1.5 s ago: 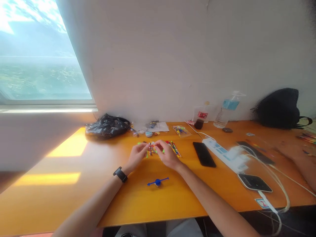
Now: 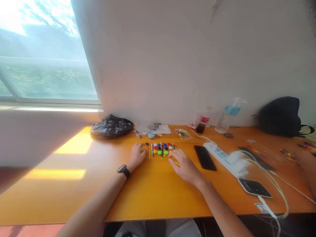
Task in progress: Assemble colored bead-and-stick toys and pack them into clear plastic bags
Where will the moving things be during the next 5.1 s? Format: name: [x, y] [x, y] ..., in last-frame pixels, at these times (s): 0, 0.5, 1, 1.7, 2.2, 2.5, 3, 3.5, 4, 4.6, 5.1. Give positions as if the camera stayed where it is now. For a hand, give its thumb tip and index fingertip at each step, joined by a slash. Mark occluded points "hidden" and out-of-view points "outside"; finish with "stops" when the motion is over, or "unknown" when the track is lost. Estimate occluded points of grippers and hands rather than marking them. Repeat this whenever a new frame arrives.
yellow bead-and-stick toy: [173, 160] [178, 164] [182, 168] [182, 168] hidden hidden hidden hidden hidden hidden hidden
green plastic stick: [149, 153] [149, 153] [148, 156] [162, 144] [164, 144] [162, 147] [166, 149] [163, 150] [165, 142] [154, 147] [154, 151]
green bead: [142, 149] [142, 150] [142, 149] [141, 144] hidden hidden hidden hidden [156, 151] stops
left hand: [143, 150]/[146, 146] [148, 150]/[146, 151] [142, 150]/[146, 149] [144, 142]/[146, 142] [159, 158]/[164, 156] [162, 164]/[168, 154] [162, 166]/[167, 160] [158, 155]/[163, 151] [159, 153]/[158, 149] stops
right hand: [172, 159]/[169, 160] [153, 148]/[152, 151] [149, 150]/[149, 152] [160, 144]/[160, 145] [164, 145]/[162, 144] [162, 147]/[159, 146] [166, 146]/[165, 146] [167, 145]/[168, 142] [164, 144]/[162, 143] [159, 149]/[160, 147] [158, 150]/[159, 152]

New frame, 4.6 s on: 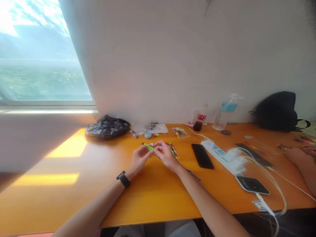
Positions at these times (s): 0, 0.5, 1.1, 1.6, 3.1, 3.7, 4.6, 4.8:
green plastic stick: [150, 147] [149, 151] [152, 153] [150, 153] [151, 150] [149, 149] [142, 143] [143, 143]
green bead: [150, 149] [150, 151] [152, 153] [150, 153] [151, 150] [149, 149] [142, 143] [143, 143]
left hand: [155, 151]/[155, 150] [154, 151]/[154, 150] [155, 154]/[154, 152] [154, 155]/[153, 153] [148, 151]/[149, 148] [147, 150]/[148, 148] [141, 143]/[142, 143] [142, 143]/[142, 143]
right hand: [154, 149]/[155, 147] [153, 151]/[155, 152] [155, 151]/[154, 152] [153, 151]/[152, 153] [158, 144]/[154, 144] [161, 144]/[163, 158] [166, 142]/[155, 142] [167, 141]/[155, 145]

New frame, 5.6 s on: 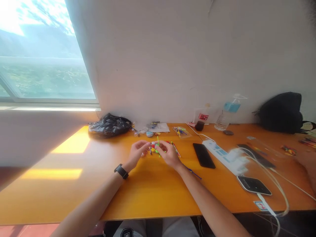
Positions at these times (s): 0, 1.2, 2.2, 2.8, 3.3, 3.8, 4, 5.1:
green plastic stick: [158, 144] hidden hidden hidden hidden [187, 154] stops
green bead: [158, 145] hidden hidden hidden hidden hidden [187, 154] [187, 154]
red plastic stick: hidden hidden [147, 149] [147, 149] [148, 149] [148, 149] [148, 149] [160, 168]
left hand: [149, 143]/[149, 146] [142, 149]/[142, 152] [161, 171]/[162, 172] [161, 173]/[161, 171] [145, 151]/[143, 152] [144, 146]/[144, 149] [151, 151]/[150, 153] [160, 171]/[160, 170]
right hand: [157, 146]/[154, 144] [174, 141]/[178, 146] [167, 143]/[171, 148] [167, 144]/[170, 148] [166, 144]/[170, 149] [165, 144]/[168, 148] [162, 143]/[162, 146] [161, 170]/[161, 168]

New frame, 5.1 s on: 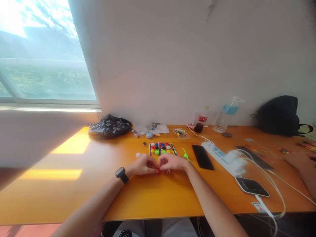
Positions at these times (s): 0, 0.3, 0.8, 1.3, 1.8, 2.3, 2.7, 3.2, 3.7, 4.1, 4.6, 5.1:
red bead: [158, 170] [159, 171] [160, 172] [159, 171] [159, 171] hidden hidden hidden hidden hidden hidden [152, 163]
red plastic stick: [159, 169] [160, 171] [161, 172] [160, 172] hidden hidden hidden hidden [157, 162] [156, 160] [159, 162] [155, 187]
left hand: [160, 172]/[159, 171] [160, 174]/[158, 172] [161, 175]/[159, 173] [161, 174]/[158, 173] [160, 174]/[156, 173] [160, 174]/[155, 172] [160, 173]/[154, 172] [160, 172]/[155, 170] [155, 166]/[153, 165] [157, 165]/[156, 162] [152, 159]/[156, 157] [152, 155]/[154, 157]
right hand: [160, 171]/[160, 169] [160, 171]/[159, 169] [161, 172]/[160, 170] [162, 171]/[160, 170] [161, 171]/[159, 171] [161, 171]/[159, 171] [161, 171]/[159, 171] [161, 169]/[159, 169] [157, 162]/[158, 161] [156, 160]/[158, 160] [156, 154]/[158, 159] [155, 164]/[159, 164]

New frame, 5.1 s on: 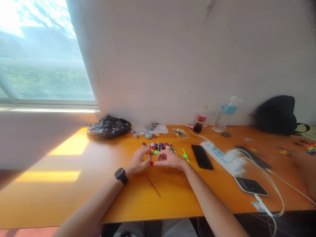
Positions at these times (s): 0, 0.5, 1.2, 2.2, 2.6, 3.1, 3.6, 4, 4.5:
red plastic stick: [155, 188] [154, 184] [153, 160] [153, 162] stops
left hand: [152, 156]/[153, 157] [149, 151]/[151, 153] [149, 160]/[151, 163] [150, 162]/[151, 164] [150, 162]/[151, 164] [150, 162]/[150, 164] [145, 150]/[146, 153] [140, 145]/[143, 148] [140, 148]/[138, 151]
right hand: [154, 165]/[158, 164] [155, 184]/[155, 184] [153, 160]/[154, 161] [150, 164]/[155, 165] [150, 164]/[156, 166] [151, 163]/[155, 165] [155, 151]/[157, 156] [155, 148]/[159, 157] [162, 144]/[164, 160]

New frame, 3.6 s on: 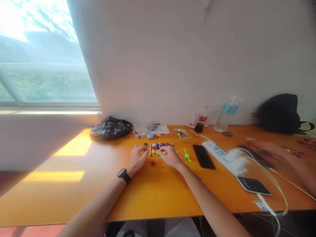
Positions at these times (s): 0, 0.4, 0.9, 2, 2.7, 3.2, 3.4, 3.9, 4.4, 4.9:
white plastic stick: [150, 149] [150, 149] [150, 149] [149, 150] [150, 150] [151, 150] [151, 150] [156, 153] [164, 157] [163, 158]
left hand: [147, 150]/[148, 154] [142, 145]/[145, 149] [142, 148]/[140, 151] [147, 154]/[150, 151] [146, 153]/[146, 153] [146, 152]/[146, 154] [150, 150]/[149, 153] [158, 156]/[156, 160] [161, 160]/[159, 166] [161, 159]/[157, 165]
right hand: [157, 151]/[159, 156] [157, 148]/[161, 158] [164, 144]/[165, 160] [172, 140]/[170, 154] [155, 166]/[156, 167] [156, 154]/[164, 160] [157, 149]/[158, 154] [156, 147]/[153, 150] [166, 141]/[151, 149] [170, 140]/[154, 141]

